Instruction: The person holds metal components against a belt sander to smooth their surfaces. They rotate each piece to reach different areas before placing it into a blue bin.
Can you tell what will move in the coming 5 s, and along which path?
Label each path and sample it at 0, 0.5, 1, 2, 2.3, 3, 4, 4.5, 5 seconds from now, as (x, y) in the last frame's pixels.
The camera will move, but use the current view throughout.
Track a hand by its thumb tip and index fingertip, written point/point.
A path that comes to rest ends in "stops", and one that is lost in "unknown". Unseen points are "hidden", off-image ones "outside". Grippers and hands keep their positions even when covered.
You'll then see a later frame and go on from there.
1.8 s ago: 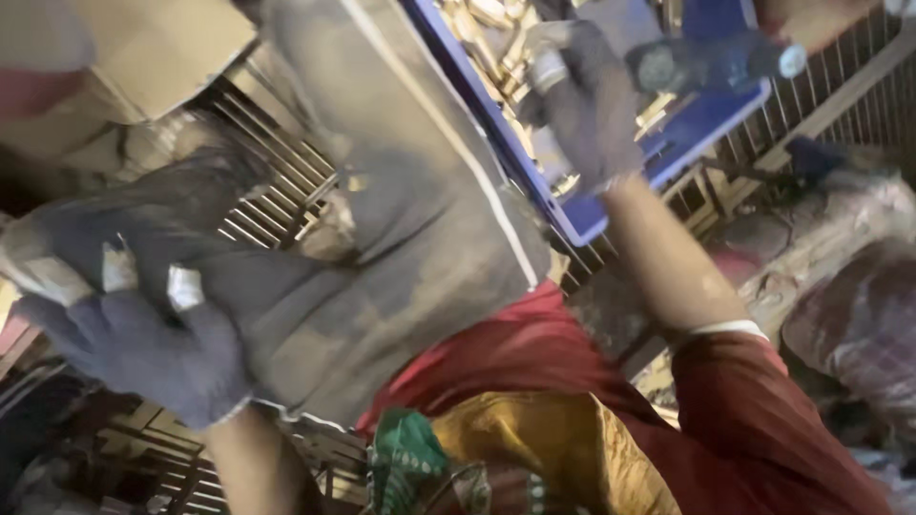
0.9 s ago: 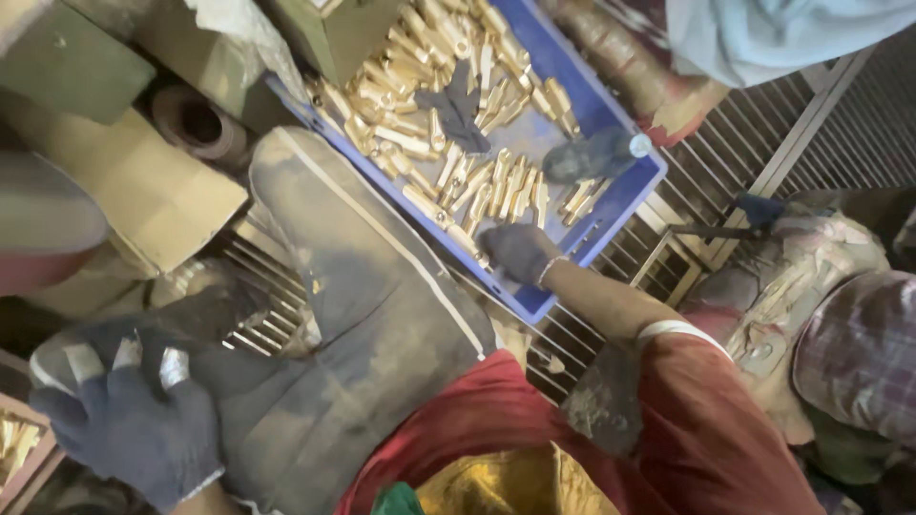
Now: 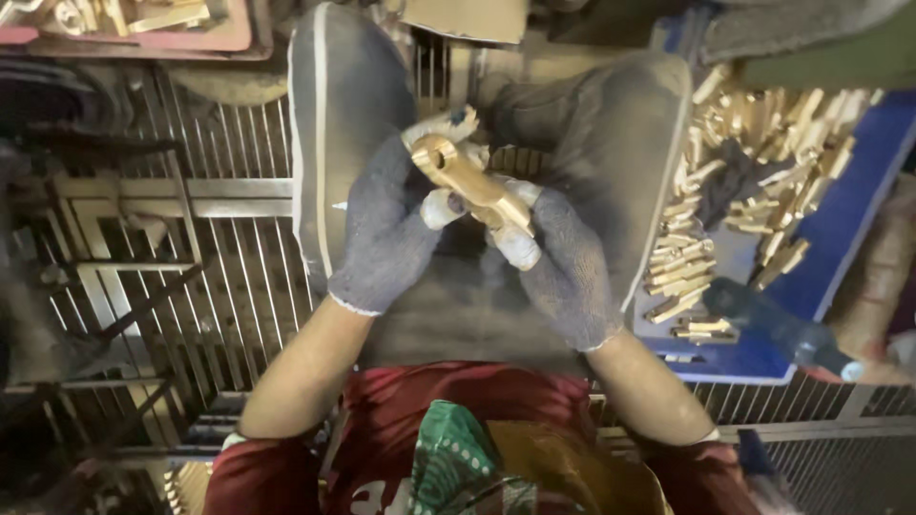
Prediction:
brass lever handle: (472, 183) (451, 32) (443, 36) (457, 160) (475, 211) (496, 26) (494, 53) (499, 54) (496, 16)
left hand: (457, 197)/(455, 122) outside outside (436, 100)/(444, 78) (434, 167)/(481, 120) (430, 16)/(449, 25) (422, 42)/(440, 36) (422, 61)/(434, 25) (425, 71)/(433, 30)
right hand: (509, 228)/(497, 182) (460, 71)/(450, 56) (445, 51)/(434, 82) (449, 237)/(450, 193) (454, 303)/(509, 225) (537, 32)/(550, 3) (524, 40)/(535, 5) (504, 48)/(505, 29) outside

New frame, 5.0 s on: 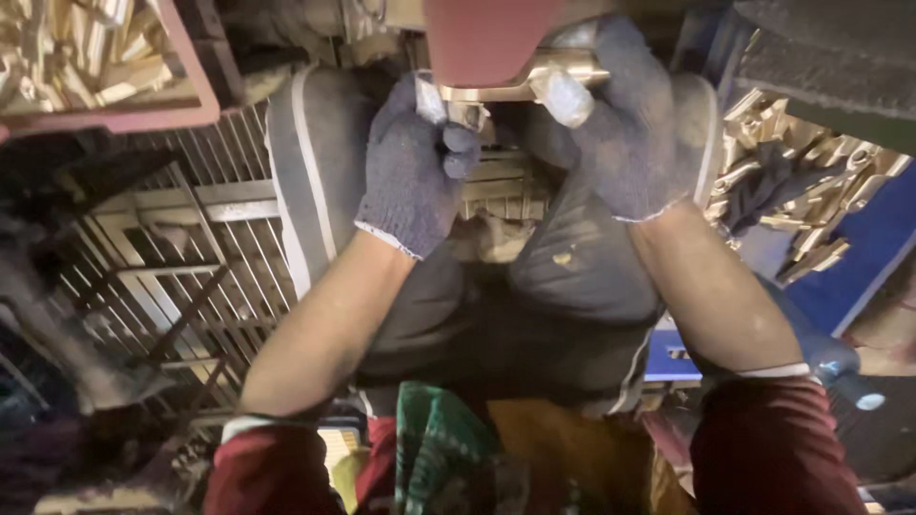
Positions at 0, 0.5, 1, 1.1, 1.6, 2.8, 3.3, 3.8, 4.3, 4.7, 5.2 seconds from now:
brass lever handle: (518, 83) (517, 93) (528, 92) (522, 106) (521, 92) (512, 145) (554, 234) (537, 99) (534, 426) (535, 458) (536, 268)
left hand: (439, 131)/(445, 85) (451, 109)/(451, 76) (449, 111)/(460, 79) (445, 111)/(454, 83) (442, 117)/(453, 80) (432, 166)/(455, 136) (452, 214)/(476, 185) (445, 115)/(460, 79) (483, 404)/(525, 360) (495, 424)/(551, 389) (509, 265)/(541, 229)
right hand: (545, 95)/(532, 72) (553, 101)/(546, 61) (563, 109)/(568, 90) (557, 114)/(552, 88) (543, 93)/(547, 72) (560, 179)/(566, 137) (596, 256)/(614, 193) (545, 75)/(542, 69) (509, 460)/(557, 385) outside/(565, 426) (519, 285)/(512, 240)

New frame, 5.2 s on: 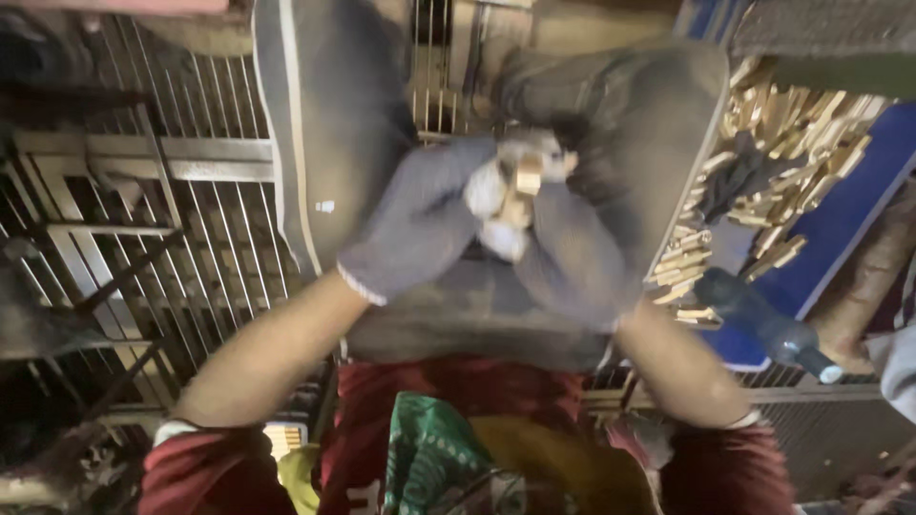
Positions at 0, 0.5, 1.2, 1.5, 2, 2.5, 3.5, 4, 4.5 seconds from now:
brass lever handle: (521, 193) (492, 53) (499, 150) (523, 150) (506, 45) (488, 81) outside hidden hidden
left hand: (496, 181)/(533, 145) outside/(518, 19) (485, 127)/(516, 109) (485, 125)/(502, 88) (505, 1)/(503, 25) (471, 17)/(479, 15) outside outside (434, 153)/(427, 125)
right hand: (499, 218)/(498, 164) (466, 84)/(450, 76) (470, 212)/(466, 151) (491, 176)/(484, 114) (471, 93)/(456, 69) (464, 31)/(448, 46) (376, 205)/(373, 186) (372, 190)/(360, 184) (674, 243)/(674, 227)

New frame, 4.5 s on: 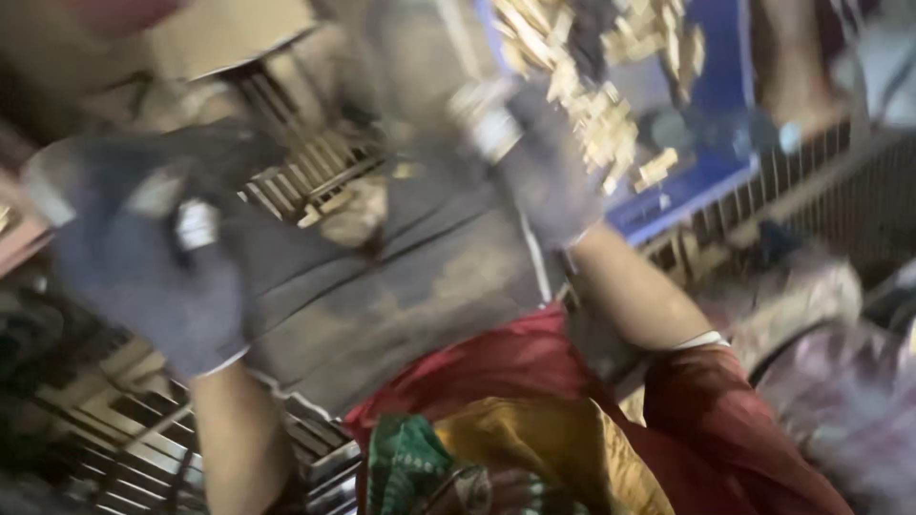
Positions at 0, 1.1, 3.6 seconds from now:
brass lever handle: hidden (587, 253) (332, 233)
left hand: (194, 200)/(167, 179) (565, 259)/(548, 214) (273, 236)/(248, 193)
right hand: (482, 130)/(476, 114) (592, 260)/(603, 235) (367, 340)/(357, 279)

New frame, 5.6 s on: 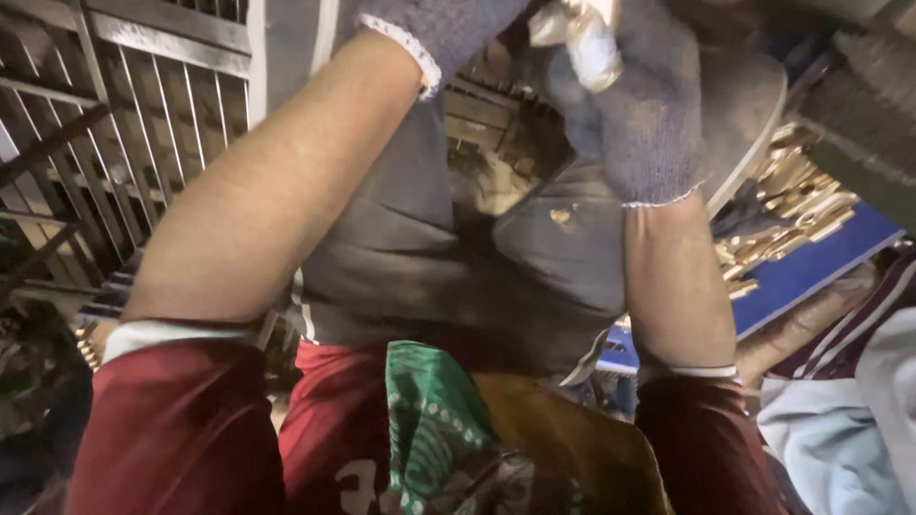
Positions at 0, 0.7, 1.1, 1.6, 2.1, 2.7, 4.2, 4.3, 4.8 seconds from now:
brass lever handle: (584, 14) (590, 260) (605, 166) (619, 76) outside outside outside outside outside
right hand: (580, 52)/(561, 44) (540, 315)/(579, 247) (728, 136)/(733, 83) (697, 6)/outside outside outside (719, 6)/(719, 11) (710, 3)/(709, 7) (719, 8)/outside

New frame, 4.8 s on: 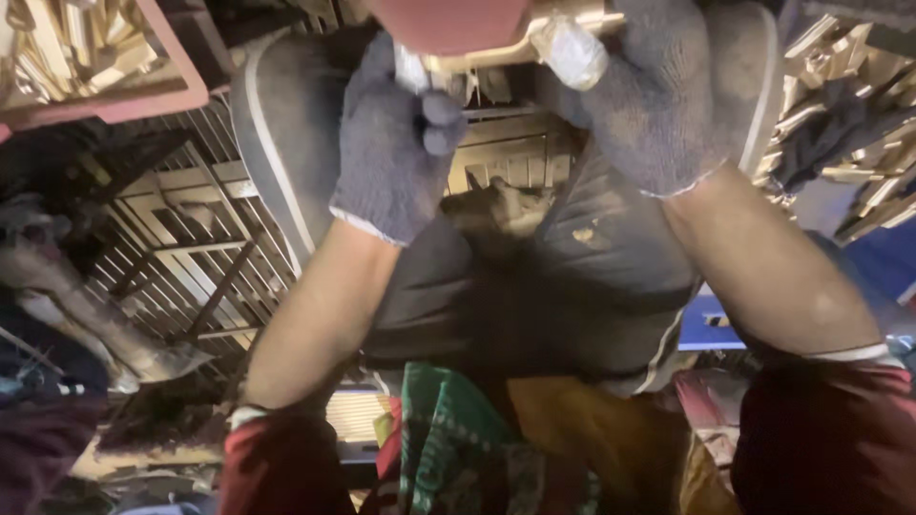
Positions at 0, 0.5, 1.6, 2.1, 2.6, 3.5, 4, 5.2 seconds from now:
brass lever handle: (512, 46) hidden (533, 158) (500, 23) (510, 251) (504, 219) (466, 94) (468, 36)
left hand: (414, 80)/(419, 28) (434, 92)/(446, 65) (421, 157)/(453, 137) (433, 69)/(437, 23) (396, 186)/(450, 165) (468, 218)/(488, 172) (448, 14)/(488, 26) (446, 33)/(449, 33)
right hand: (551, 62)/(558, 48) (535, 60)/(541, 47) (550, 165)/(563, 119) unknown

